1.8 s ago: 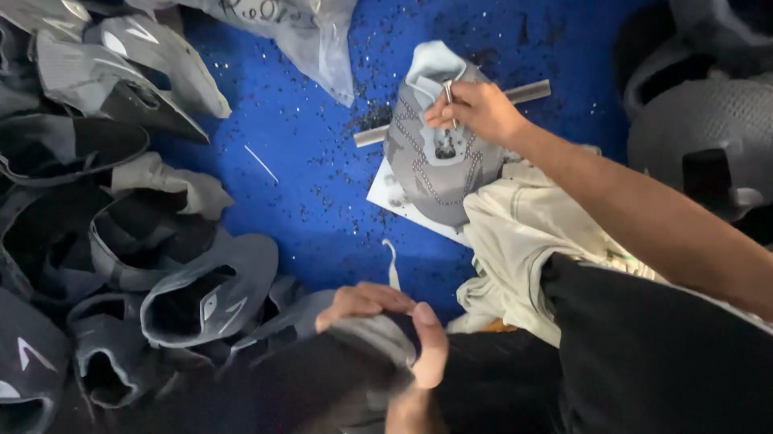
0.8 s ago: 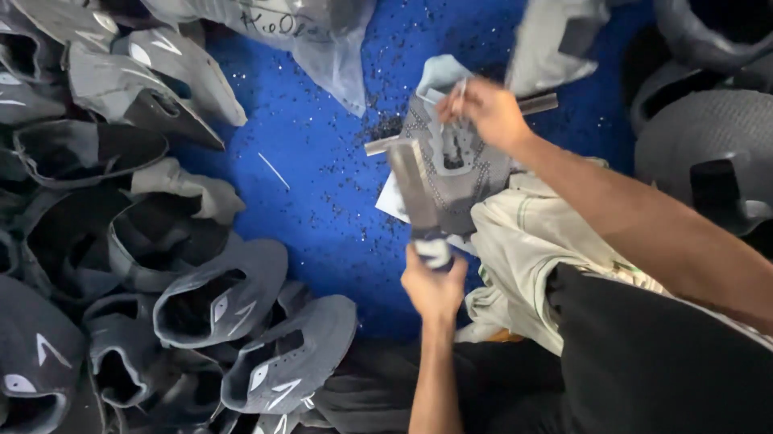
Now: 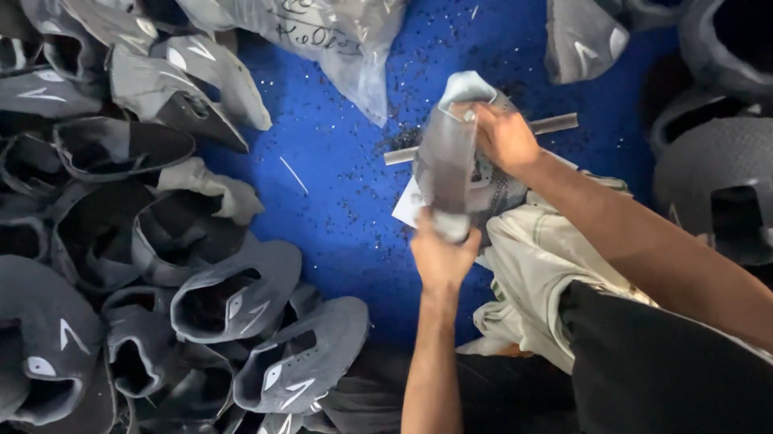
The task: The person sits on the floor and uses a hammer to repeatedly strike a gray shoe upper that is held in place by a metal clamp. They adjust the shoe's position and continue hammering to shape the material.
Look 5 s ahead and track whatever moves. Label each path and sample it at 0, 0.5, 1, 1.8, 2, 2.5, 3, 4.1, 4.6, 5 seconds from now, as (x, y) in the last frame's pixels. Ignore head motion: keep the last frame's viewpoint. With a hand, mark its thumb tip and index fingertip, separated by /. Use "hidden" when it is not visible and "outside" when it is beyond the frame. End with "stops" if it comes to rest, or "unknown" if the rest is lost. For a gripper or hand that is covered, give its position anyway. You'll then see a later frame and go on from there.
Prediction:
flat metal striking bar with wrapped handle: (452, 181) (398, 271) (438, 223) (406, 236) (288, 359) (385, 235) (417, 217) (444, 335) stops
small metal hole punch: (470, 119) (449, 153) (452, 161) (460, 117) (452, 129) (452, 109) (454, 108) (542, 113) (600, 34) (504, 173)
gray shoe upper with white markings: (585, 42) (585, 42) (585, 42) (585, 42) (585, 42) (585, 42) (585, 42) (585, 42) (583, 5) (464, 199)
left hand: (467, 231)/(442, 226) (448, 312)/(421, 309) (458, 271)/(438, 267) (448, 277)/(425, 272) (438, 306)/(401, 310) (446, 273)/(418, 268) (456, 259)/(429, 251) (423, 210)/(392, 204) (336, 226)/(335, 216) (436, 187)/(412, 163)
right hand: (472, 122)/(468, 109) (443, 157)/(440, 160) (452, 170)/(439, 167) (450, 123)/(448, 128) (446, 128)/(442, 134) (445, 104)/(441, 109) (450, 104)/(442, 101) (531, 118)/(526, 104) (570, 48)/outside (497, 184)/(468, 148)

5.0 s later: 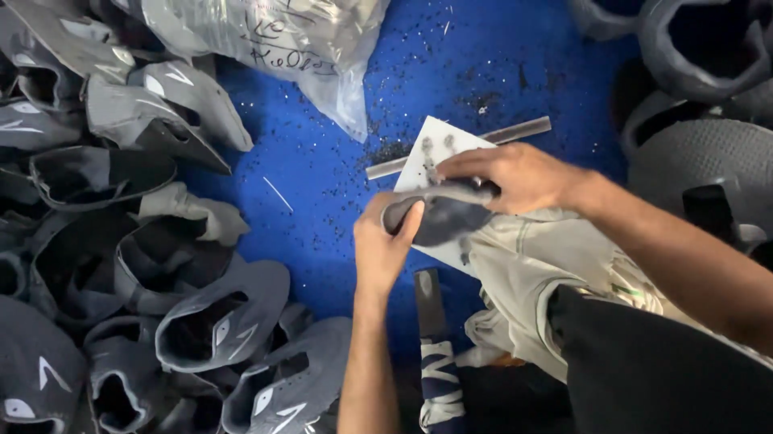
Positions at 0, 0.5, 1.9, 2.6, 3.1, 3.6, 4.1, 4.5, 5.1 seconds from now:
flat metal striking bar with wrapped handle: (436, 347) (436, 347) (436, 347) (436, 347) (434, 331) (394, 420) (407, 262) (455, 219) (404, 381)
small metal hole punch: (481, 183) hidden hidden hidden (462, 154) (464, 185) (461, 145) (461, 175) (458, 150)
gray shoe upper with white markings: (441, 212) (446, 162) (448, 157) (450, 165) stops
left hand: (415, 202)/(390, 179) (411, 211)/(431, 177) (435, 228)/(450, 189) (467, 261)/(466, 228) (457, 354)/(415, 318) (461, 330)/(398, 307) (458, 301)/(432, 305) (464, 273)/(444, 269) (449, 280)/(428, 275)
right hand: (476, 194)/(445, 161) (501, 155)/(456, 131) (511, 181)/(480, 157) (502, 199)/(491, 185) (458, 157)/(454, 161) (466, 177)/(446, 180) (459, 138)/(453, 146) (468, 170)/(452, 168) (454, 148)/(451, 149)

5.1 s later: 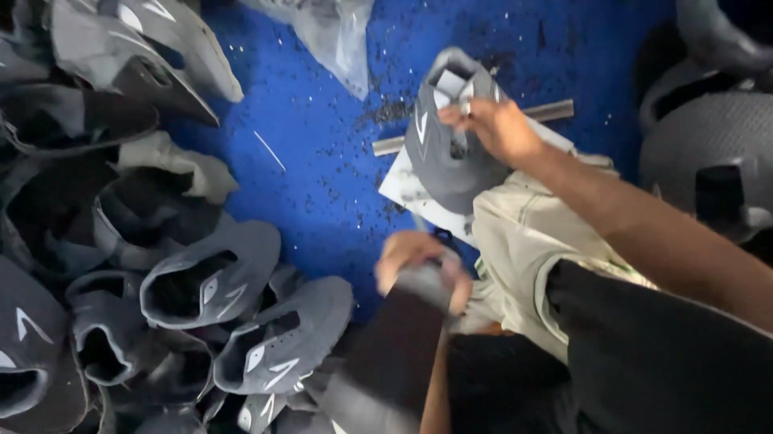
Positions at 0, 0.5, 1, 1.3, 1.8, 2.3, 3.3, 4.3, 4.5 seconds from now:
flat metal striking bar with wrapped handle: (393, 350) (383, 362) (373, 215) (445, 137) (349, 254) (403, 209) (412, 212) (335, 395) (404, 207)
small metal hole punch: (465, 112) (469, 89) (474, 63) (460, 83) (438, 116) (441, 110) (433, 123) (441, 60) (433, 92)
left hand: (447, 251)/(424, 245) (457, 259)/(416, 253) (454, 258)/(412, 246) (463, 206)/(432, 196) (427, 293)/(396, 293) (437, 253)/(415, 250) (440, 237)/(414, 231) (417, 303)/(356, 312) (435, 217)/(406, 209)
right hand: (461, 110)/(458, 111) (463, 91)/(456, 92) (467, 57)/(463, 68) (465, 83)/(455, 79) (430, 120)/(424, 124) (435, 119)/(428, 123) (439, 121)/(426, 119) (437, 70)/(431, 73) (435, 92)/(424, 86)

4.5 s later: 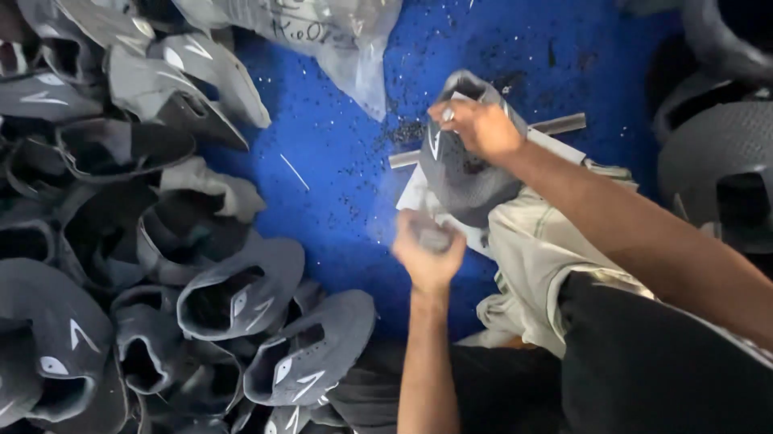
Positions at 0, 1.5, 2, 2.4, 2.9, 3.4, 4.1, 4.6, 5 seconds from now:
flat metal striking bar with wrapped handle: (423, 223) (449, 314) (449, 314) (449, 314) (450, 314) (450, 314) (457, 196) (391, 359) (397, 204)
small metal hole punch: (448, 116) hidden hidden hidden (507, 115) (482, 136) (484, 135) (477, 129) (483, 102)
gray shoe upper with white markings: hidden (438, 208) (452, 51) (471, 146) stops
left hand: (452, 232)/(425, 225) (404, 214)/(391, 202) (415, 99)/(431, 66) (456, 213)/(476, 186) (485, 263)/(469, 231) (479, 345)/(437, 311) (483, 254)/(455, 242) (444, 282)/(420, 276) (465, 256)/(438, 247)
right hand: (450, 115)/(439, 111) (503, 223)/(489, 209) (487, 47)/(465, 8) (532, 181)/(494, 154) (495, 134)/(500, 129) (474, 142)/(475, 140) (484, 141)/(470, 136) (476, 137)/(468, 136) (477, 100)/(470, 106)

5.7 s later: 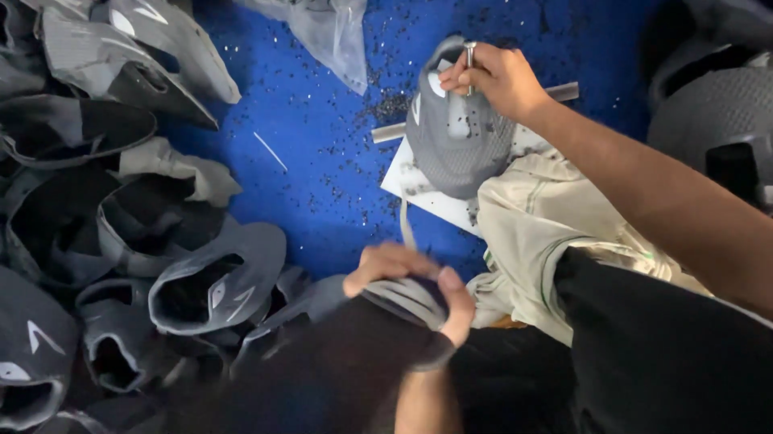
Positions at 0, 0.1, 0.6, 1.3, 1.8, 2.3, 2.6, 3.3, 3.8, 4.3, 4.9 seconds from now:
flat metal striking bar with wrapped handle: (344, 368) (404, 317) (301, 267) (376, 229) (424, 188) (398, 237) (359, 230) (348, 361) (264, 321) (418, 279) (436, 294)
small metal hole punch: (470, 69) (464, 85) (470, 55) (431, 104) (432, 110) (433, 115) (437, 77) (433, 74) (434, 55) (521, 34) hidden
left hand: (451, 253)/(418, 252) (464, 235)/(428, 227) (447, 251)/(404, 252) (437, 271)/(408, 273) (446, 241)/(421, 238) (439, 239)/(411, 239) (440, 256)/(403, 256) (428, 245)/(387, 248) (418, 259)/(374, 262) (435, 301)/(409, 297) (256, 223)/(248, 193)
right hand: (465, 75)/(459, 77) (467, 94)/(455, 89) (466, 54)/(461, 60) (427, 105)/(420, 106) (438, 137)/(422, 126) (434, 118)/(422, 115) (432, 79)/(426, 85) (429, 82)/(424, 83) (429, 52)/(426, 59) (508, 29)/(497, 26) outside

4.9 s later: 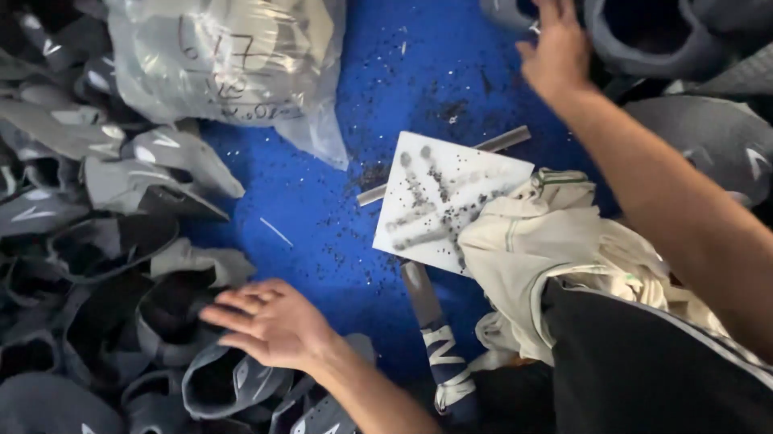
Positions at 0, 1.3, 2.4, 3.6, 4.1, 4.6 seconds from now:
flat metal striking bar with wrapped handle: (435, 334) (435, 334) (381, 308) (428, 237) outside (399, 267)
small metal hole punch: hidden hidden (422, 181) (435, 188) (421, 156) (421, 140)
gray shoe upper with white markings: (517, 14) (419, 195) (412, 192) stops
left hand: (251, 312)/(242, 287) (417, 261)/(425, 226) (449, 380)/(379, 344) (454, 289)/(431, 287) (405, 365)/(357, 371) (438, 310)/(417, 310)
right hand: (523, 34)/(527, 6) (497, 211)/(455, 190) (426, 192)/(423, 191) (433, 186)/(423, 188) (418, 162)/(410, 166) (415, 138)/(412, 147)

